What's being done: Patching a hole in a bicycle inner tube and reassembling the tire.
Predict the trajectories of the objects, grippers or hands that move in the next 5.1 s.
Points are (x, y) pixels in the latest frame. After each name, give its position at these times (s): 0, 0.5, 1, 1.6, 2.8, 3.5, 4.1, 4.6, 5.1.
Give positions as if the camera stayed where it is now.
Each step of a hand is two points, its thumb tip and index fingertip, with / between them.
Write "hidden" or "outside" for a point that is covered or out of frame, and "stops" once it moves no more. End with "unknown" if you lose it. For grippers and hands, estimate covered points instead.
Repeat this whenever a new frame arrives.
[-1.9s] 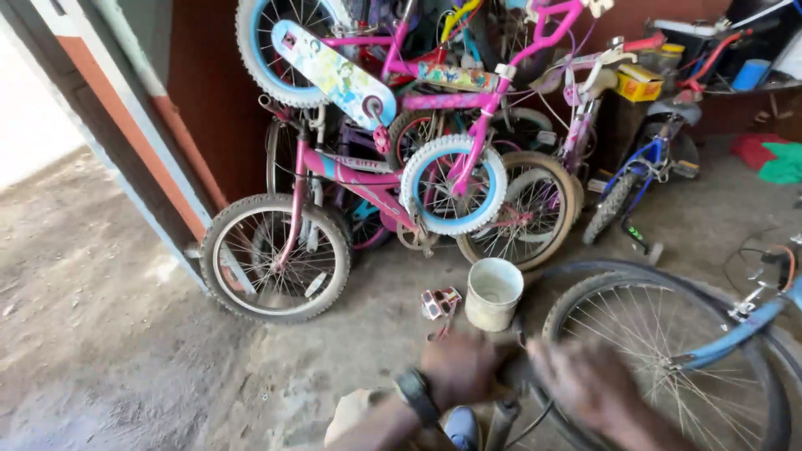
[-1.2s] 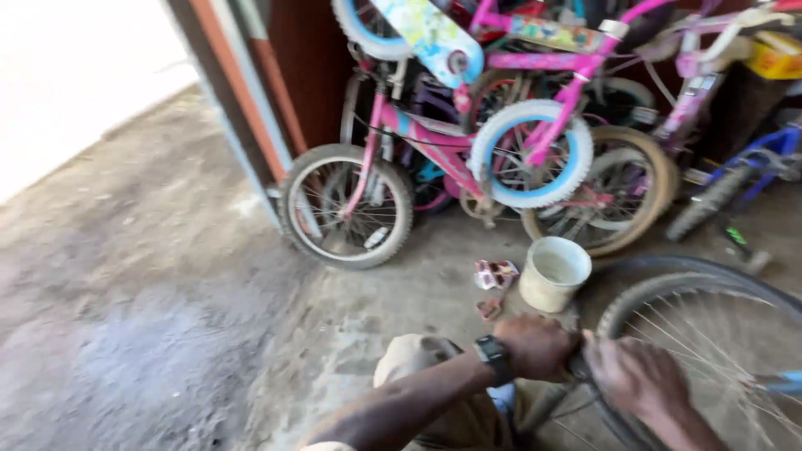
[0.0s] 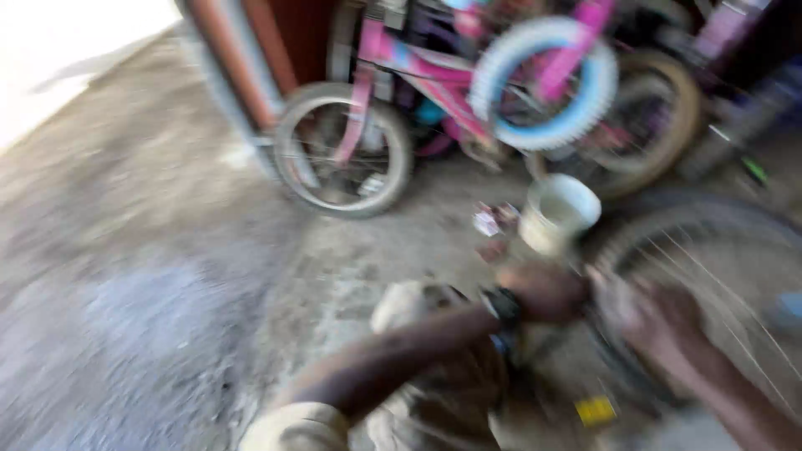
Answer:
grey floor pump with hose: (558, 328) (579, 328) (573, 345) (575, 330) (552, 314) (554, 324) (536, 347) (574, 368) (573, 322)
left hand: (578, 310)/(568, 279) (572, 318)/(572, 294) (579, 316)/(585, 275) (608, 290)/(594, 253) unknown
right hand: (600, 273)/(628, 307) (627, 283)/(640, 311) (636, 275)/(644, 289) (674, 234)/(686, 250) (637, 233)/(649, 258) (590, 303)/(600, 285) (575, 331)/(575, 319) (578, 313)/(570, 303) (569, 176)/(567, 177)

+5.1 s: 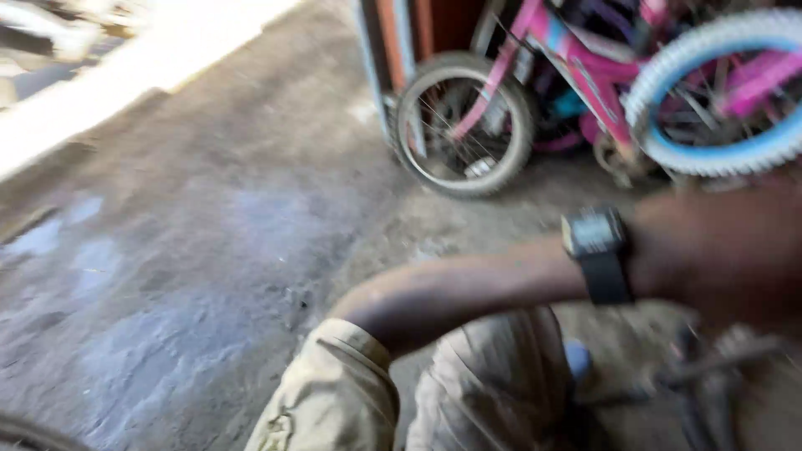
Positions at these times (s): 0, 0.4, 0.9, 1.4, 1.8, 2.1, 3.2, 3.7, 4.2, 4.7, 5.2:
grey floor pump with hose: (683, 373) (661, 377) (699, 416) (584, 363) (584, 363) (584, 363) (584, 363) (584, 363) (613, 349) (571, 396) outside
right hand: (735, 200)/(732, 200) (740, 351)/(749, 362) outside outside (676, 421)/(705, 425) (730, 442)/outside outside outside outside unknown

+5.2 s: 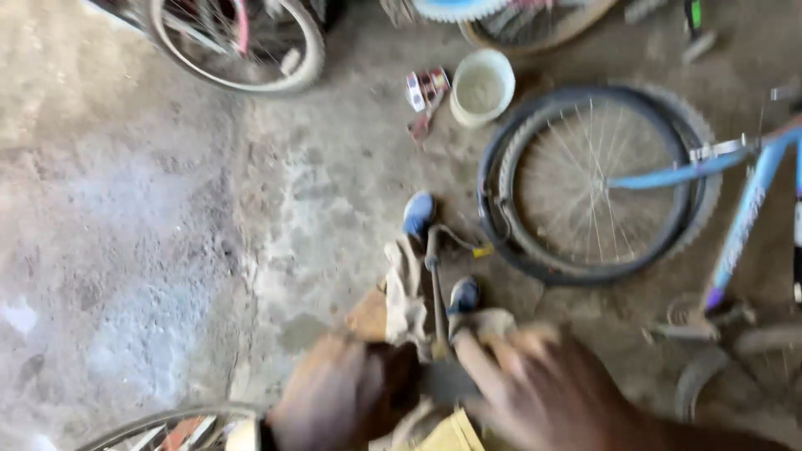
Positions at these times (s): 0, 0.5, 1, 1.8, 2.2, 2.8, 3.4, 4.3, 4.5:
grey floor pump with hose: (437, 301) (439, 289) (408, 262) (433, 260) (426, 248) (405, 225) stops
black bicycle inner tube: (586, 185) (586, 185) (586, 185) (586, 185) (586, 185) (588, 188) (580, 203) (587, 210) (587, 210)
left hand: (407, 360)/(391, 351) (412, 331)/(400, 327) (383, 287)/(377, 282) (402, 309)/(385, 300) (408, 260)/(400, 253) (452, 170)/(457, 163) (431, 168)/(431, 163) (361, 240)/(357, 208) (324, 225)/(335, 206)
right hand: (475, 362)/(451, 316) (480, 332)/(458, 294) (419, 299)/(420, 268) (441, 324)/(444, 294) (424, 261)/(431, 242) (484, 220)/(497, 205) (505, 220)/(513, 219) (445, 244)/(437, 242) (401, 240)/(405, 233)

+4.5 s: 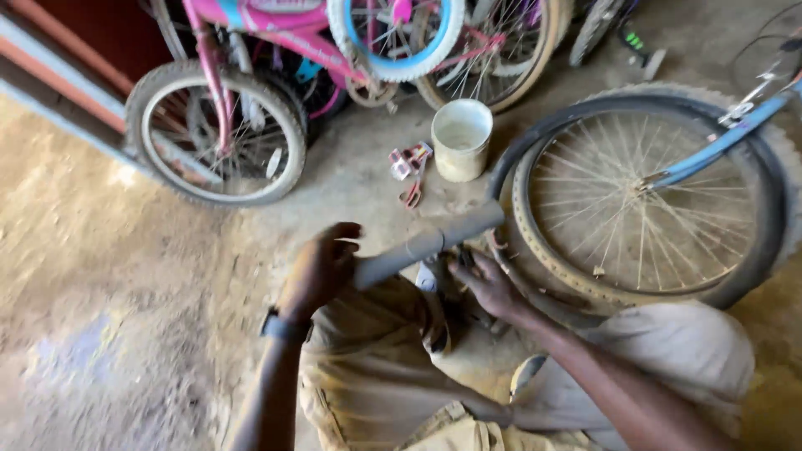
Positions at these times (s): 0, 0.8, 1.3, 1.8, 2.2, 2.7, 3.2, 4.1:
grey floor pump with hose: (426, 251) (489, 268) (365, 177) (315, 144) (318, 147) (319, 148) (323, 169) (327, 90)
left hand: (343, 256)/(354, 229) (503, 287)/(504, 292) (391, 187)/(391, 183) (330, 143)/(327, 144) (338, 150)/(332, 153) (349, 172)/(337, 175) (348, 184)/(330, 188) (322, 72)/(309, 75)
right hand: (445, 267)/(445, 262) (514, 166)/(488, 177) (551, 191)/(538, 184) (523, 206)/(518, 206) (521, 198)/(517, 200) (547, 185)/(544, 186) (571, 199)/(566, 198) (545, 208)/(538, 208)

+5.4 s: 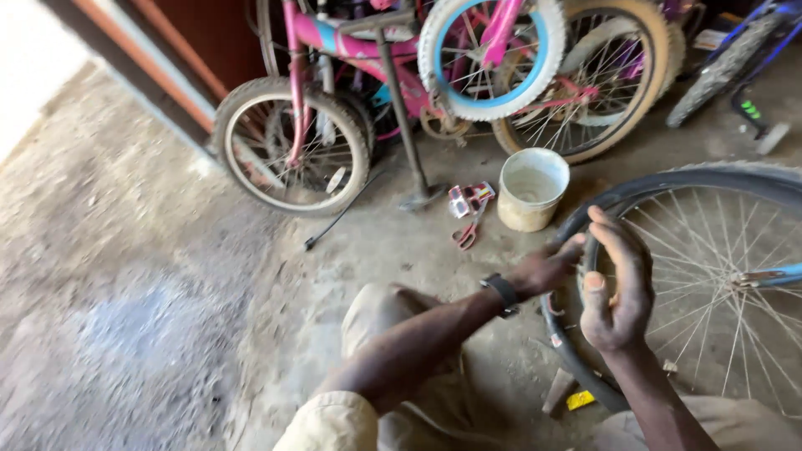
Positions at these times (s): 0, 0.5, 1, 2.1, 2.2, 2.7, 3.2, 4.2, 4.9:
small white plastic bucket: (531, 188) (531, 188) (531, 188) (535, 189) (536, 197) (521, 327) (500, 395) (503, 388) (503, 388)
yellow glue tube: (579, 400) (579, 400) (579, 400) (579, 400) (579, 400) (579, 400) (579, 400) hidden (581, 419)
left hand: (571, 239)/(570, 245) (610, 347)/(615, 298) (606, 401)/(605, 369) (527, 367)/(519, 361) (517, 335)/(517, 322) (524, 302)/(513, 285) (553, 339)/(546, 323) (581, 354)/(578, 345) (582, 349)/(581, 332)
right hand: (576, 266)/(579, 221) (648, 279)/(586, 260) (643, 291)/(626, 284) (550, 212)/(541, 216) (553, 224)/(544, 231) (544, 352)/(540, 361) (530, 431)/(525, 438) (557, 400)/(561, 392) (564, 429)/(572, 436)

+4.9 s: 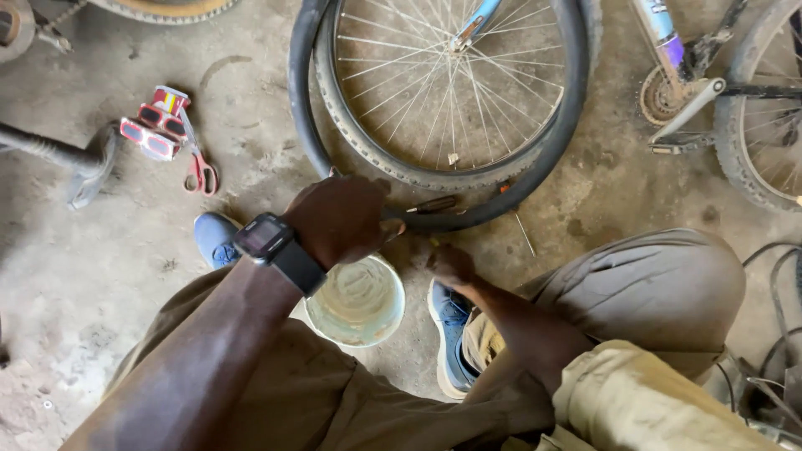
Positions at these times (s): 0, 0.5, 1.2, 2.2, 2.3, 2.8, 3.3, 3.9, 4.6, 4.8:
black bicycle inner tube: (439, 94) (439, 94) (470, 60) (522, 63) (517, 72) outside outside (444, 1) (469, 96) (463, 116)
small white plastic bucket: (355, 298) (355, 298) (377, 291) (440, 242) stops
yellow glue tube: (435, 244) (517, 249) (528, 243) stops
left hand: (394, 227)/(380, 202) (355, 240)/(336, 223) (329, 271)/(330, 256) (388, 194)/(371, 189) (371, 153)/(391, 149) outside outside outside (356, 208)/(339, 176) (382, 237)/(361, 214)
right hand: (429, 260)/(437, 257) (483, 241)/(489, 242) (451, 204)/(464, 184) (575, 204)/(559, 202) (602, 167)/(581, 200) (733, 165)/(708, 46) outside/(751, 81) (620, 151)/(623, 115) (572, 156)/(592, 134) (522, 184)/(547, 153)

